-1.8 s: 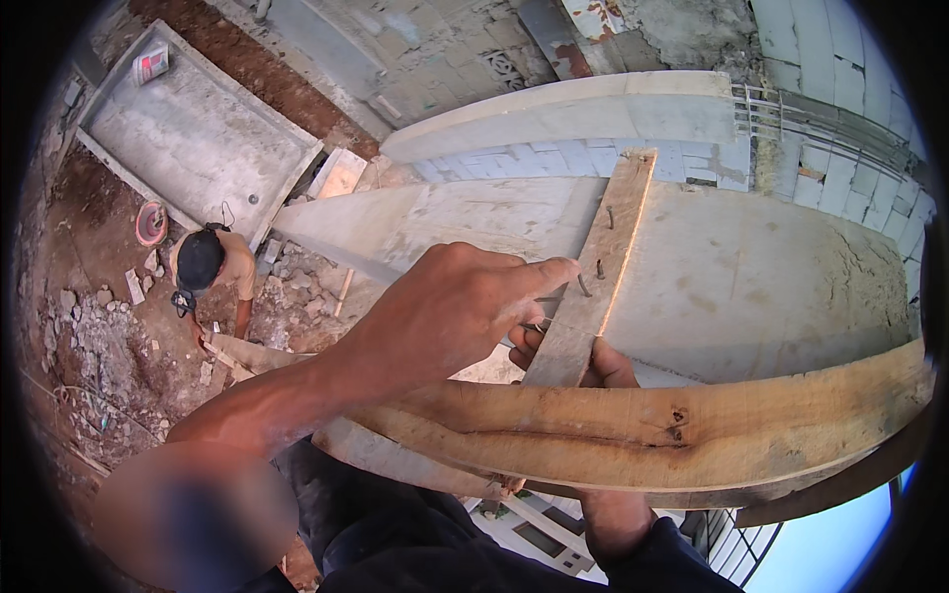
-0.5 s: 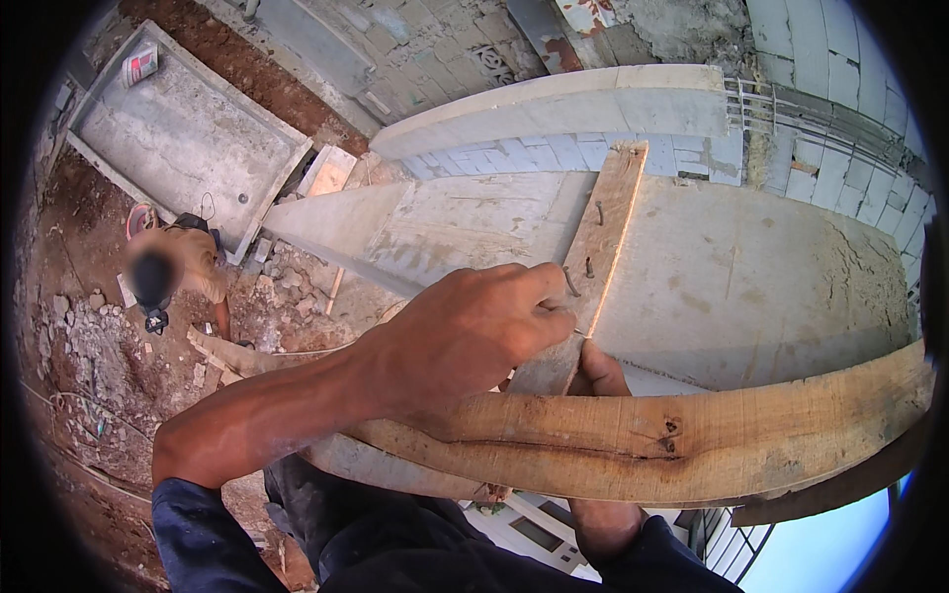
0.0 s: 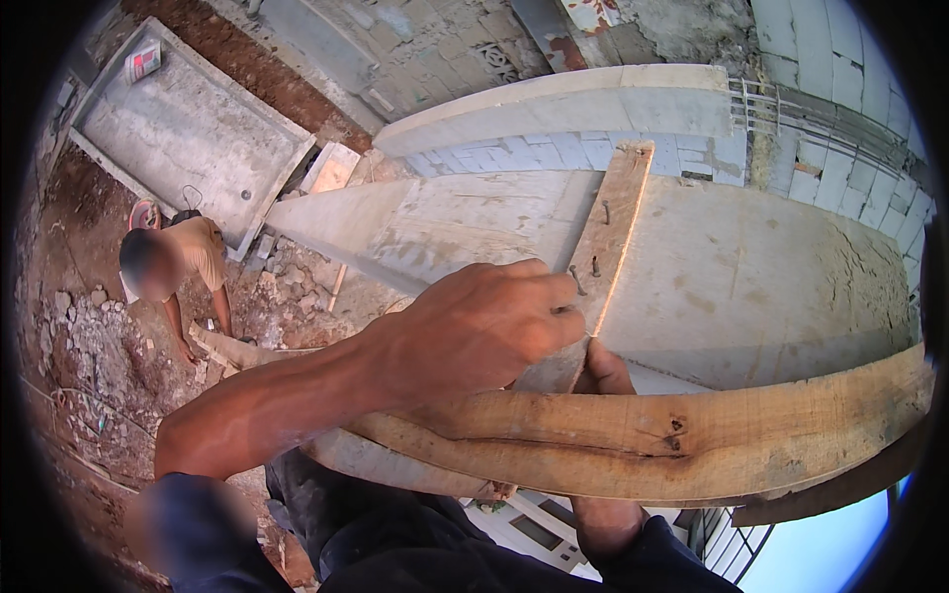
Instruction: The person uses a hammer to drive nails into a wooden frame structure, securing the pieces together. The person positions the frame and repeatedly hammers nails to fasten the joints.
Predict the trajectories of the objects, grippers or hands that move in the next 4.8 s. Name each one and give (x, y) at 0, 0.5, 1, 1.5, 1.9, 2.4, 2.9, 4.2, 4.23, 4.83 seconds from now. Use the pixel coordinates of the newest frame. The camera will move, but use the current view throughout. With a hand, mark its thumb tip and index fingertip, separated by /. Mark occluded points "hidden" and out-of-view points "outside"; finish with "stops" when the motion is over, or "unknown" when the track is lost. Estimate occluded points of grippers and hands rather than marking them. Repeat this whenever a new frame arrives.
thin pale string line: (587, 337) (584, 337) (571, 327) (569, 327) (562, 323) (542, 322) (589, 331) (563, 337) (563, 337) (528, 320)
loose dark metal nail: hidden hidden hidden hidden hidden hidden hidden (527, 314) (528, 314) (471, 268)
left hand: (517, 339)/(567, 320) (521, 336)/(555, 324) (511, 331)/(549, 322) (497, 328)/(558, 315) (499, 323)/(557, 312) (500, 316)/(529, 305) (513, 331)/(567, 318) (502, 333)/(556, 323) (501, 331)/(555, 322) (457, 280)/(473, 263)

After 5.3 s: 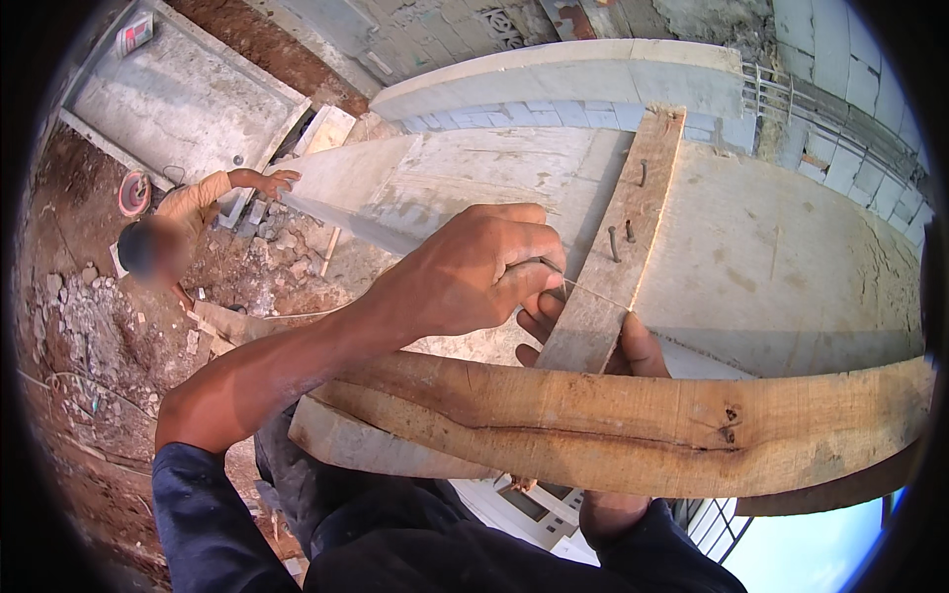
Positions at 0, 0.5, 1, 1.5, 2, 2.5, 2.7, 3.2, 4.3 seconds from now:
thin pale string line: (590, 292) (589, 295) (596, 299) (587, 310) (601, 313) (581, 358) hidden hidden (465, 250)
loose dark metal nail: (540, 262) (522, 268) (553, 277) (544, 286) (565, 292) (569, 315) (523, 313) (519, 307) hidden
left hand: (550, 281)/(543, 276) (546, 287)/(547, 280) (551, 298)/(547, 290) (546, 309)/(545, 303) (563, 318)/(564, 313) (558, 355)/(550, 353) (533, 361)/(525, 352) (528, 364)/(526, 366) (424, 241)/(388, 268)
right hand: (637, 316)/(557, 291) (621, 323)/(558, 283) (615, 334)/(558, 305) (620, 336)/(568, 319) (636, 354)/(589, 344) (647, 381)/(605, 379) (650, 394)/(609, 396) (647, 413)/(609, 425) (497, 411)/(487, 425)

